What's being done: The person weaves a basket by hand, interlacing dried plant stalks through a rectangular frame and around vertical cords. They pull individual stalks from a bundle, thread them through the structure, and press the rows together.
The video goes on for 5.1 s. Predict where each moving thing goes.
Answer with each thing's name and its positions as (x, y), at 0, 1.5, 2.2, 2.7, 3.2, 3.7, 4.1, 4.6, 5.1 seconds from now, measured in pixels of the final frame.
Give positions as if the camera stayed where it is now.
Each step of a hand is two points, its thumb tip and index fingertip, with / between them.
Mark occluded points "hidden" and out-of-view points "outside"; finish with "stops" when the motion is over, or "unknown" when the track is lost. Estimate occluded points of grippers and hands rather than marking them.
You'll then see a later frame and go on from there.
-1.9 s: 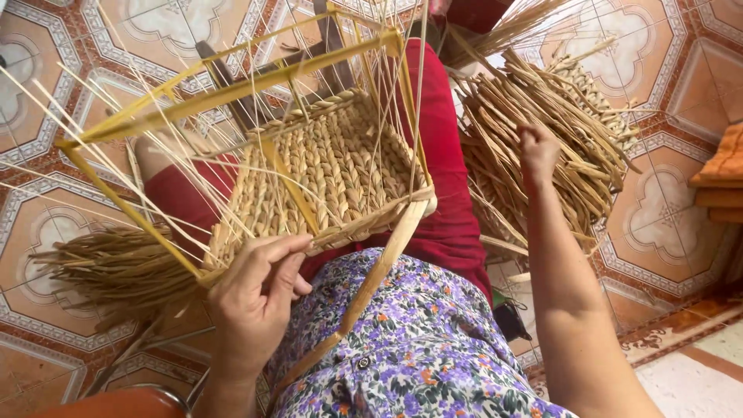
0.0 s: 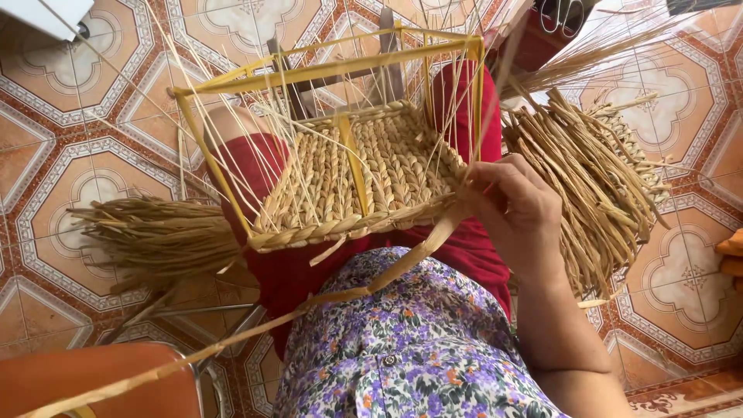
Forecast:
dried plant stalk: (401, 265) (239, 255) (278, 288) (239, 280) (254, 291) (397, 237) (354, 318) (364, 318) (401, 283)
dried plant stalk: hidden (217, 289) (210, 291) (252, 290) (249, 314) (227, 252) (361, 269) (299, 283) (210, 329)
right hand: (465, 188)/(470, 171) (474, 182)/(473, 182) (448, 202)/(446, 189) (438, 201)/(439, 187) (444, 199)/(448, 194) (420, 234)/(422, 213) (438, 226)/(444, 211) (430, 207)/(433, 202) (429, 236)/(417, 230)

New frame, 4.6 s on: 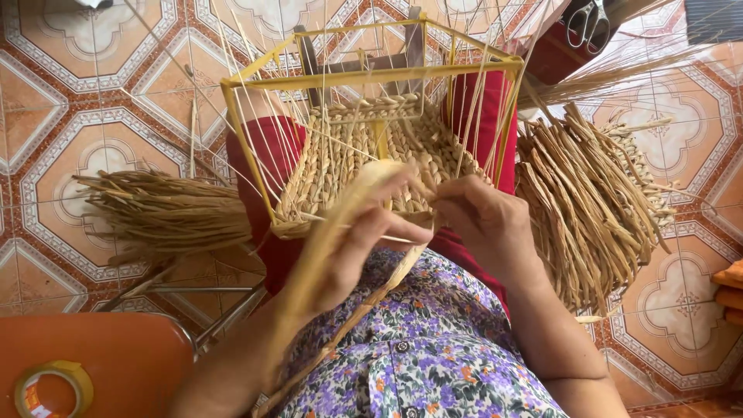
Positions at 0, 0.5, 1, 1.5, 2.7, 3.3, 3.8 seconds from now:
dried plant stalk: (366, 304) (405, 274) (366, 228) (335, 218) (233, 220) (245, 210) (221, 235)
dried plant stalk: (313, 255) (217, 295) (245, 325) (231, 302) (217, 335) (210, 330) (203, 327)
left hand: (382, 215)/(410, 177) (403, 233)/(410, 199) (422, 241)/(412, 236) (391, 244)/(410, 202) (379, 230)/(376, 205) (384, 232)/(382, 219) (371, 217)/(369, 218)
right hand: (441, 201)/(445, 196) (439, 228)/(428, 221) (441, 228)/(447, 222) (453, 197)/(453, 186) (416, 212)/(414, 199) (447, 206)/(442, 198) (403, 239)/(397, 201)

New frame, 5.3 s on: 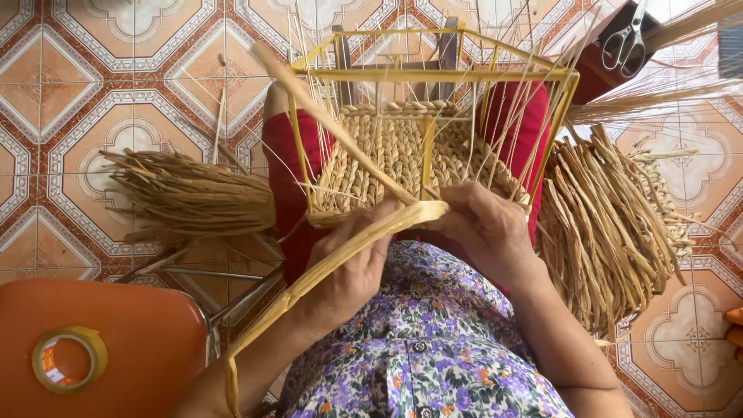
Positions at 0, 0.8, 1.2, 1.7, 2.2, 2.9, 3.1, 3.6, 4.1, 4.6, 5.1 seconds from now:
dried plant stalk: (337, 130) (325, 158) (331, 199) (319, 234) (349, 263) (349, 263) (349, 263) (349, 263) (349, 263) (349, 263) (361, 298)
dried plant stalk: (308, 279) (314, 252) (401, 295) (566, 214) (598, 234) (458, 118) (373, 152) (161, 215) (303, 228) (411, 205) (382, 229)
left hand: (394, 231)/(392, 202) (422, 182)/(438, 168) (424, 182)/(424, 184) (393, 197)/(404, 188) (384, 189)/(388, 189) (326, 233)/(333, 220) (266, 203)/(281, 197) (160, 202)/(194, 196) (275, 206)/(276, 198) (403, 204)/(392, 202) (429, 265)/(415, 182)
right hand: (438, 218)/(446, 197) (440, 193)/(447, 186) (428, 202)/(433, 198) (478, 181)/(475, 181) (525, 170)/(522, 168) (571, 149)/(573, 140) (547, 166)/(550, 160) (458, 221)/(465, 182) (459, 212)/(465, 187) (460, 215)/(466, 186) (430, 223)/(438, 166)

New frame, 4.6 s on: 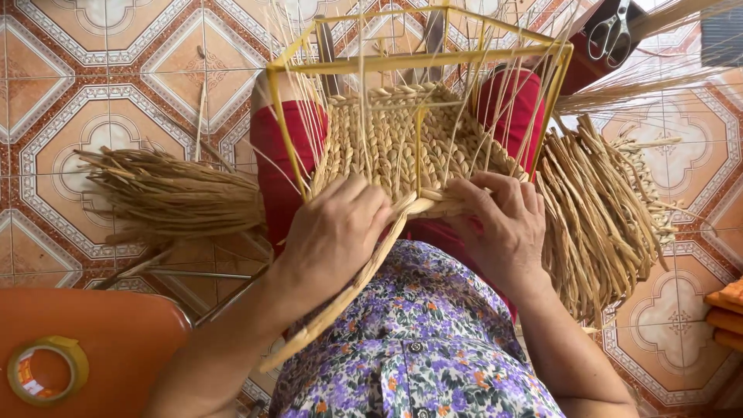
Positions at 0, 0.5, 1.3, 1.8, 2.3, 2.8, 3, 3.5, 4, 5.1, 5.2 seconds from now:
woven basket on yellow rectangular frame: (418, 131) (416, 130) (417, 129) (416, 125) (412, 122) (411, 121) (416, 120) (416, 118) (409, 121) (400, 122) (406, 122)
dried plant stalk: (348, 296) (355, 303) (340, 151) (299, 189) (296, 221) (291, 215) (311, 214) (359, 211) (273, 259) (301, 207) (276, 209)
dried plant stalk: (401, 203) (371, 229) (323, 271) (360, 241) (376, 214) (288, 196) (297, 211) (222, 220) (358, 199) (347, 271) (330, 248)
left hand: (392, 202)/(381, 201) (420, 265)/(403, 181) (397, 189)/(406, 170) (354, 202)/(345, 184) (362, 228)/(368, 193) (373, 222)/(369, 204) (385, 183)/(387, 165) (345, 226)/(307, 152) (365, 235)/(357, 201) (333, 217)/(333, 194) (318, 213)/(310, 186)
right hand: (450, 212)/(455, 183) (420, 221)/(427, 163) (412, 194)/(415, 181) (401, 194)/(398, 187) (405, 198)/(406, 177) (387, 195)/(385, 182) (398, 190)/(396, 176) (383, 191)/(378, 183) (381, 184)/(386, 177) (364, 191)/(363, 184) (358, 194)/(354, 187)

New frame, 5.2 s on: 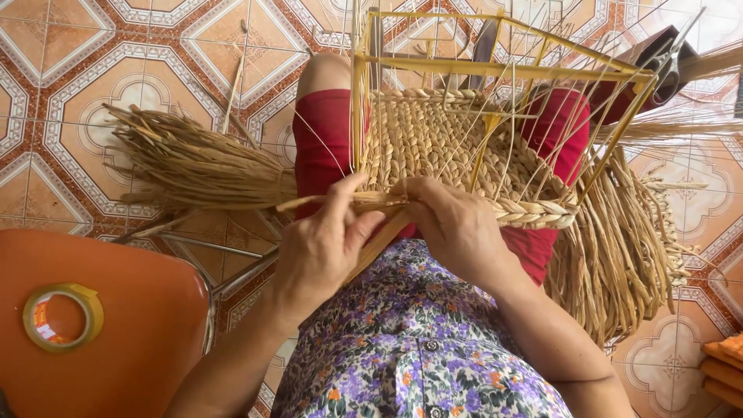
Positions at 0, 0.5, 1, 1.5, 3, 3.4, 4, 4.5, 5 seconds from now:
dried plant stalk: (325, 200) (393, 200) hidden hidden (356, 157) (344, 163) (328, 173) stops
dried plant stalk: (374, 247) (398, 220) (319, 207) (309, 242) (259, 180) (262, 200) (350, 216) (331, 221) (331, 221)
left hand: (371, 211)/(366, 182) (368, 233)/(373, 192) (337, 242)/(315, 195) (381, 178)/(383, 167) (333, 208)/(338, 197) (355, 174)/(369, 159) (334, 237)/(348, 233) (258, 259)/(251, 218) (350, 190)/(355, 176)
right hand: (411, 199)/(410, 191) (427, 191)/(427, 171) (387, 206)/(388, 192) (411, 193)/(415, 184) (376, 192)/(384, 175) (374, 183)/(378, 175) (711, 163)/(699, 163) (577, 214)/(581, 215) (636, 184)/(637, 183)

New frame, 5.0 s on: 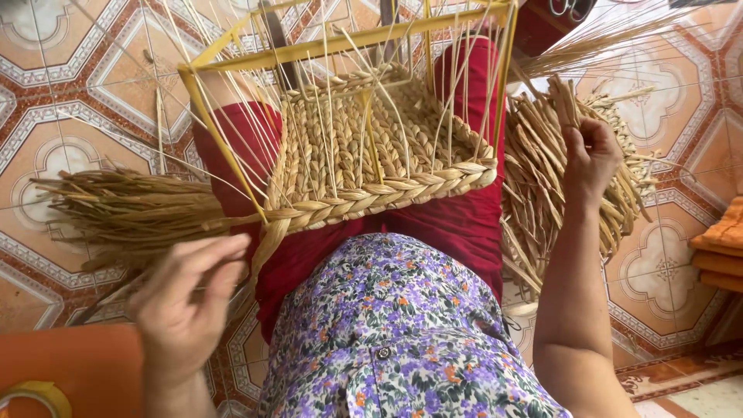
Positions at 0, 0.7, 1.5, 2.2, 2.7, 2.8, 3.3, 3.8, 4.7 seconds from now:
woven basket on yellow rectangular frame: (366, 130) (366, 130) (364, 129) (372, 133) (371, 134) (368, 134) (372, 132) (394, 121) (325, 137)
dried plant stalk: (232, 221) (232, 221) (234, 229) (281, 220) (282, 226) (274, 228) hidden hidden hidden
dried plant stalk: (261, 255) (261, 255) (261, 255) (261, 255) (261, 255) (261, 255) (277, 234) (264, 207) (370, 244)
dried plant stalk: (565, 110) (402, 235) (238, 295) (74, 354) (61, 318) (35, 313) (37, 310) (112, 318) (384, 225)
left hand: (233, 258)/(230, 244) (348, 310)/(355, 247) unknown
right hand: (569, 128)/(570, 126) (425, 244)/(422, 229) (255, 229)/(249, 212) (269, 217)/(266, 206) (274, 223)/(268, 209) (276, 226)/(267, 214) (279, 223)/(269, 208) (275, 217)/(277, 195) (469, 144)/(471, 114)

